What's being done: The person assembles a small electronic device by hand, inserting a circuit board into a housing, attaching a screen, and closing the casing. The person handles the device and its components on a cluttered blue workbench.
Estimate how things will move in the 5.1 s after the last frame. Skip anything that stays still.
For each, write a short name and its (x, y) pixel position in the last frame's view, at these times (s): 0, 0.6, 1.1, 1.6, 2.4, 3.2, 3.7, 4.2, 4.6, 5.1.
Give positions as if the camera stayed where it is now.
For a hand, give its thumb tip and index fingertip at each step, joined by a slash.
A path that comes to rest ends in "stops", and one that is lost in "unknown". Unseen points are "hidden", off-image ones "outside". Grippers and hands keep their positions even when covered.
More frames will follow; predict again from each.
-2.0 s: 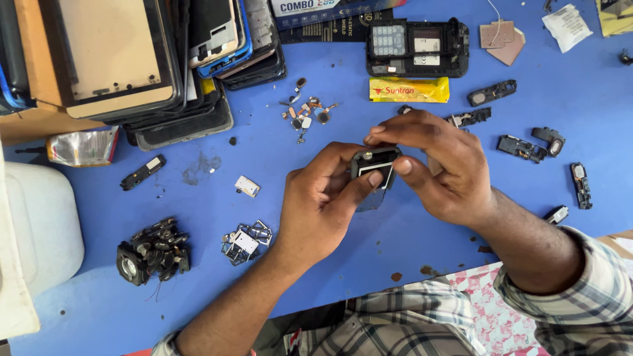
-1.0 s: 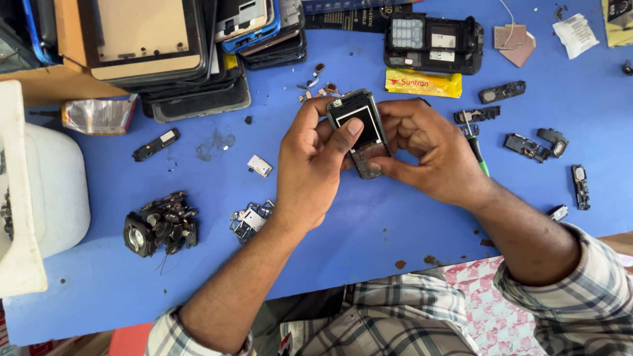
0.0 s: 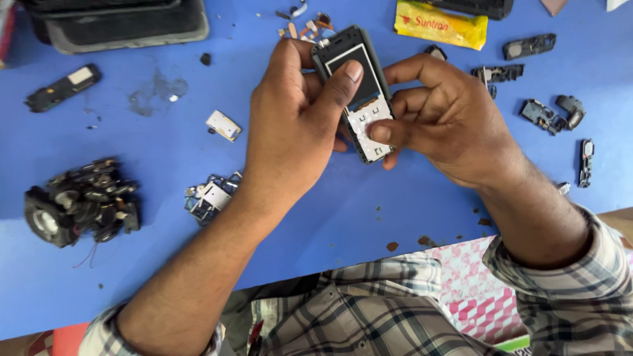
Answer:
grey phone body with screen and circuit board: (357, 95) (359, 96) (359, 97) (354, 89) (367, 90) (362, 69) (342, 60) (350, 58) (399, 188) (374, 220)
left hand: (354, 68)/(335, 64) (349, 62)/(337, 67) (350, 61)/(341, 66) (334, 46)/(332, 57) (342, 51)/(350, 77) (354, 62)/(323, 37) (333, 42)/(322, 25) (341, 34)/(331, 19) (396, 173)/(384, 149) (385, 227)/(376, 200)
right hand: (378, 129)/(376, 86) (415, 90)/(384, 84) (392, 123)/(385, 81) (415, 140)/(382, 63) (401, 130)/(376, 54) (387, 110)/(379, 88) (441, 91)/(410, 66) outside outside/(631, 251) (377, 231)/(386, 192)

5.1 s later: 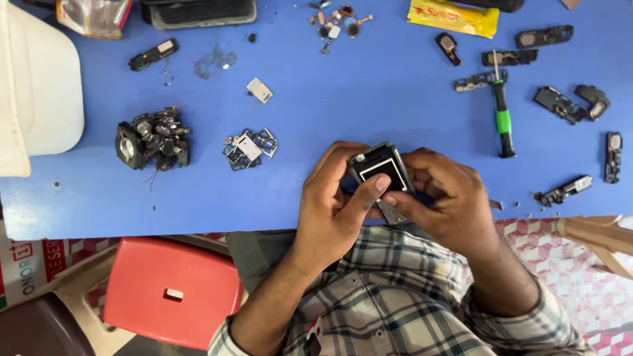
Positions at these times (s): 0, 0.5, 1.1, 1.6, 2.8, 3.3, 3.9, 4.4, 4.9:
grey phone body with screen and circuit board: (383, 181) (399, 184) (438, 175) (440, 170) (421, 173) (419, 176) (425, 170) (419, 174) (418, 176)
left hand: (386, 177)/(382, 159) (398, 181)/(388, 152) (408, 195)/(398, 160) (417, 210)/(409, 177) (413, 197)/(403, 184) (410, 198)/(401, 193) (407, 200)/(405, 180) (402, 201)/(399, 188) (406, 203)/(398, 190)
right hand: (388, 197)/(399, 161) (412, 187)/(413, 167) (449, 177)/(452, 162) (446, 175)/(451, 164) (427, 177)/(435, 165) (430, 184)/(439, 168) (431, 173)/(440, 163) (426, 177)/(435, 165) (427, 182)/(434, 167)

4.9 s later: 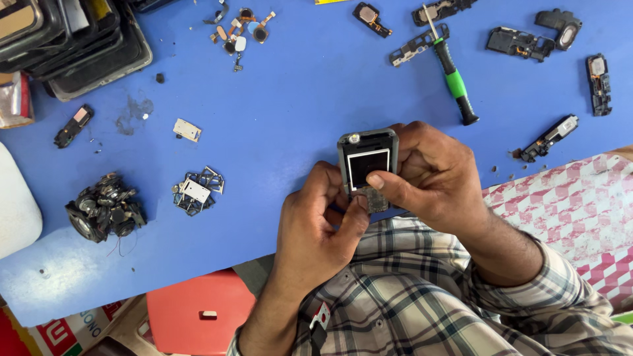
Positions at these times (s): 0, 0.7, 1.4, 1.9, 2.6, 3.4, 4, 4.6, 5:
grey phone body with screen and circuit board: (369, 171) (366, 172) (372, 166) (370, 170) (371, 168) (377, 182) (363, 213) (358, 214) (372, 200)
left hand: (364, 201)/(351, 190) (360, 201)/(350, 191) (361, 206)/(354, 182) (358, 202)/(349, 191) (358, 203)/(350, 189) (345, 210)/(321, 180) (360, 239)/(342, 221) (352, 226)/(337, 206) (349, 228)/(315, 187)
right hand: (378, 177)/(383, 158) (375, 178)/(385, 161) (380, 170)/(389, 150) (377, 175)/(386, 156) (378, 174)/(388, 156) (378, 194)/(386, 172) (377, 186)/(369, 194) (383, 178)/(370, 190) (383, 188)/(384, 182)

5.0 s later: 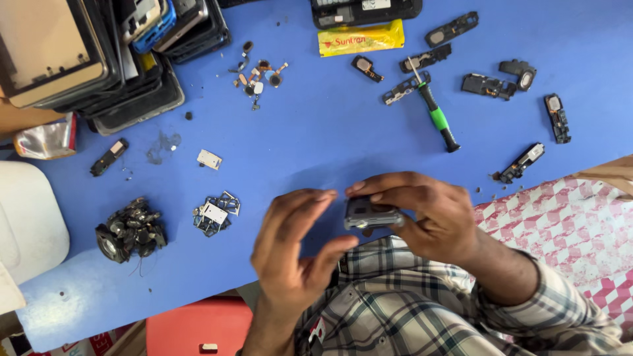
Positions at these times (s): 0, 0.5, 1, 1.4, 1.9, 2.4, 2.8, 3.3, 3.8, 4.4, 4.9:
grey phone body with screen and circuit board: (374, 214) (426, 160) (418, 171) (440, 154) (403, 154) (387, 161) (381, 158) (376, 162) (374, 163) (373, 163) (376, 147)
black phone front cover with keypad: (364, 2) (364, 2) outside (386, 41) (362, 191) (376, 190) (386, 185) (380, 180) (377, 181) (374, 177) (364, 167)
left hand: (355, 236)/(325, 200) (348, 157)/(336, 112) outside (363, 83)/(338, 66) (381, 217)/(338, 183) (393, 204)/(345, 164) (392, 192)/(356, 164) (394, 192)/(349, 164) (396, 190)/(350, 167) (397, 190)/(349, 161) (391, 189)/(343, 153)
right hand: (383, 203)/(383, 196) (427, 167)/(439, 146) (417, 177)/(428, 163) (445, 165)/(449, 143) (390, 169)/(403, 159) (385, 167)/(396, 158) (386, 165)/(386, 144) (385, 168)/(382, 139) (386, 170)/(381, 141) (384, 170)/(379, 141) (386, 166)/(381, 135)

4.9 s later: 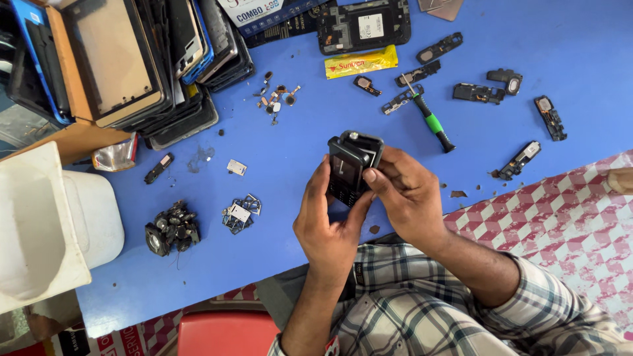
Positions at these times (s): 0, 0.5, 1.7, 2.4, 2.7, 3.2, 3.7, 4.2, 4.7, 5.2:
grey phone body with screen and circuit board: (362, 158) (366, 171) (347, 181) (356, 181) (353, 183) (354, 185) (352, 176) stops
black phone front cover with keypad: (347, 172) (302, 192) (285, 167) (285, 167) (285, 167) (285, 167) (288, 174) (287, 185) (323, 183) (349, 179)
left hand: (373, 192)/(327, 160) (291, 191)/(292, 181) (343, 201)/(325, 185) (334, 216)/(321, 199) (329, 192)/(312, 176) (316, 195)/(303, 188) (297, 201)/(267, 173) (290, 202)/(271, 193) (349, 208)/(312, 191) (364, 195)/(331, 176)
right hand: (371, 174)/(367, 148) (377, 171)/(368, 152) (360, 188)/(360, 169) (363, 184)/(362, 166) (367, 189)/(370, 172) (361, 188)/(363, 170) (358, 178)/(358, 167) (358, 176)/(355, 158) (357, 182)/(359, 160) (366, 178)/(364, 156)

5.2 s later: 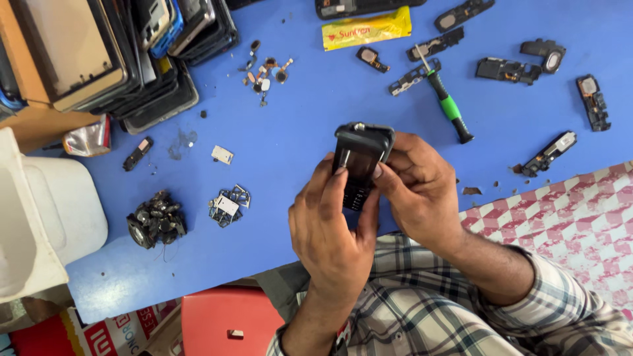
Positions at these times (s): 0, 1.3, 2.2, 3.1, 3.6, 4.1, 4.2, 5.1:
grey phone body with screen and circuit board: (362, 163) (367, 172) (368, 172) (379, 182) (374, 183) (364, 192) stops
black phone front cover with keypad: (359, 170) (363, 178) (368, 179) (375, 187) (372, 189) (362, 197) (361, 197) (366, 198)
left hand: (376, 188)/(337, 171) (377, 189)/(349, 163) (373, 203)/(372, 169) (339, 196)/(336, 181) (340, 195)/(334, 172) (350, 199)/(343, 183) (348, 198)/(343, 183) (354, 202)/(348, 187)
right hand: (378, 166)/(377, 139) (374, 192)/(378, 170) (403, 177)/(394, 145) (415, 182)/(413, 163) (400, 189)/(401, 167) (392, 203)/(385, 176) (393, 200)/(384, 175) (397, 192)/(395, 175)

